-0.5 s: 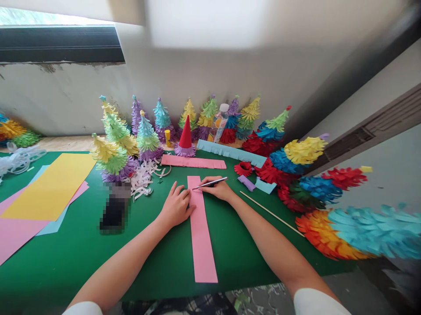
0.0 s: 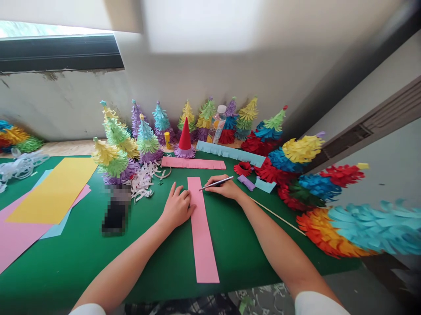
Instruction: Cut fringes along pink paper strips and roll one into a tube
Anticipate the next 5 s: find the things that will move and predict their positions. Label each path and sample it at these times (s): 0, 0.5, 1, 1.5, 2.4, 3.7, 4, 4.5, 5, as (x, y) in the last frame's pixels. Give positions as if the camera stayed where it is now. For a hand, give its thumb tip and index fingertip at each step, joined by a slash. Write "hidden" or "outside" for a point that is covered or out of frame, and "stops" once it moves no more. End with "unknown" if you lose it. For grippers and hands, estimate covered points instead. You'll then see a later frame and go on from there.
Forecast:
pink paper strip: (201, 227) (201, 227) (202, 224) (201, 224) (202, 224) (201, 221) (201, 220) (201, 220) (199, 216)
left hand: (195, 204)/(193, 196) (197, 211)/(194, 195) (197, 212)/(195, 197) (197, 213)/(196, 196) (196, 211)/(195, 197) (197, 211)/(197, 197) (197, 209)/(196, 197) (197, 208)/(195, 198) (198, 213)/(195, 194)

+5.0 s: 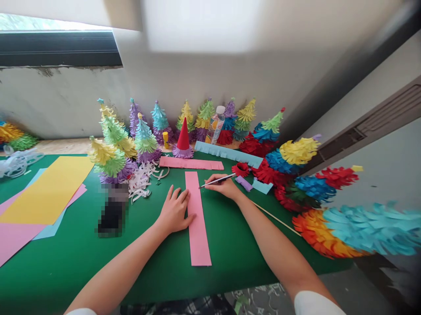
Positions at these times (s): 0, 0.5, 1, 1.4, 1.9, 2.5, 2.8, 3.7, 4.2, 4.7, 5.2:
silver craft knife: (219, 180) (208, 184) (209, 186) (214, 185) (224, 180) (211, 184) (209, 186) (220, 184) (215, 182) (210, 187) (210, 189)
right hand: (205, 187)/(206, 184) (196, 190)/(197, 188) (197, 191)/(196, 190) (202, 191)/(202, 190) (211, 188)/(212, 187) (197, 190)/(199, 188) (196, 191)/(197, 189) (208, 191)/(209, 190) (201, 189)/(203, 187) (197, 193)/(198, 191) (198, 195)/(198, 194)

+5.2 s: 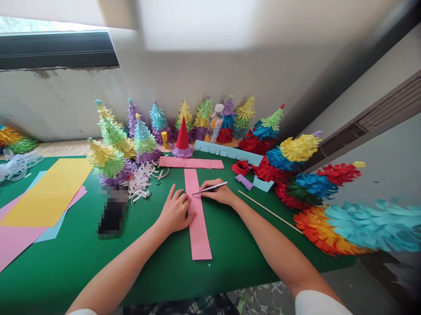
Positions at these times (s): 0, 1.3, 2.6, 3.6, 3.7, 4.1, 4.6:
silver craft knife: (210, 188) (215, 187) (213, 187) (211, 190) (211, 190) (212, 191) (225, 186)
right hand: (198, 195)/(199, 193) (200, 192)/(202, 191) (199, 194)/(200, 192) (198, 196)/(198, 194) (198, 196)/(198, 194) (199, 197)/(199, 196) (212, 194)/(213, 192)

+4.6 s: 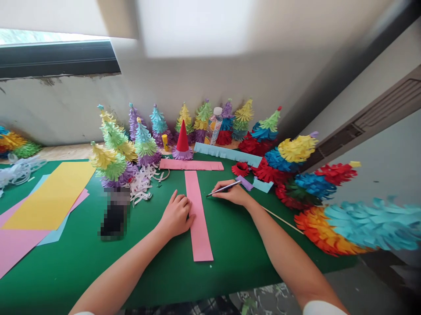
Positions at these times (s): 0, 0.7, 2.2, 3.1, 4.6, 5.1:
silver craft knife: (224, 187) (213, 193) (222, 195) (213, 199) (218, 199) (213, 200)
left hand: (194, 214)/(193, 206) (197, 222)/(193, 208) (197, 226)/(194, 211) (196, 224)/(193, 215) stops
right hand: (212, 195)/(213, 193) (199, 199)/(200, 197) (206, 200)/(207, 198) (199, 205)/(199, 203) (203, 204)/(204, 202) (199, 206)/(200, 204)

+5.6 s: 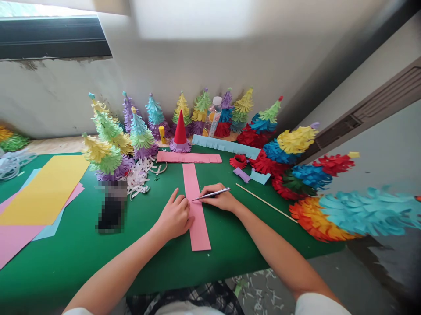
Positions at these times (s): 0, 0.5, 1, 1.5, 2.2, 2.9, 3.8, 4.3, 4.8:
pink paper strip: (195, 206) (195, 206) (195, 205) (195, 205) (193, 194) (173, 178) (172, 182) (172, 184) (169, 185)
silver craft knife: (212, 194) (225, 190) (230, 182) (219, 188) (234, 179) (205, 194) (205, 197) stops
left hand: (194, 216)/(191, 209) (194, 216)/(190, 210) (204, 242)/(191, 209) (202, 255)/(195, 210) (191, 214)/(189, 224) (177, 189)/(179, 183) (182, 190)/(184, 189) stops
right hand: (198, 200)/(199, 200) (211, 198)/(212, 197) (214, 188)/(216, 186) (204, 196)/(207, 193) (218, 174)/(213, 174) (185, 192)/(199, 189) (184, 195)/(196, 193) stops

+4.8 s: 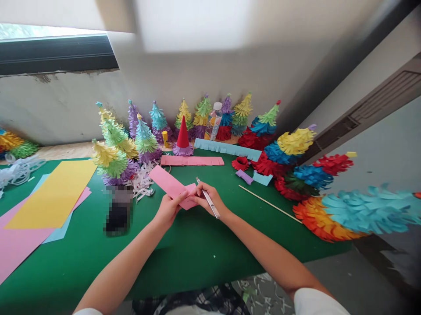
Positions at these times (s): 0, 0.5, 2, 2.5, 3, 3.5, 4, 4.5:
left hand: (188, 192)/(189, 191) (188, 193)/(187, 190) (188, 194)/(184, 194) (180, 188)/(178, 187) (189, 193)/(186, 191) (184, 191)/(181, 187) (189, 194)/(185, 190) (189, 195)/(182, 189)

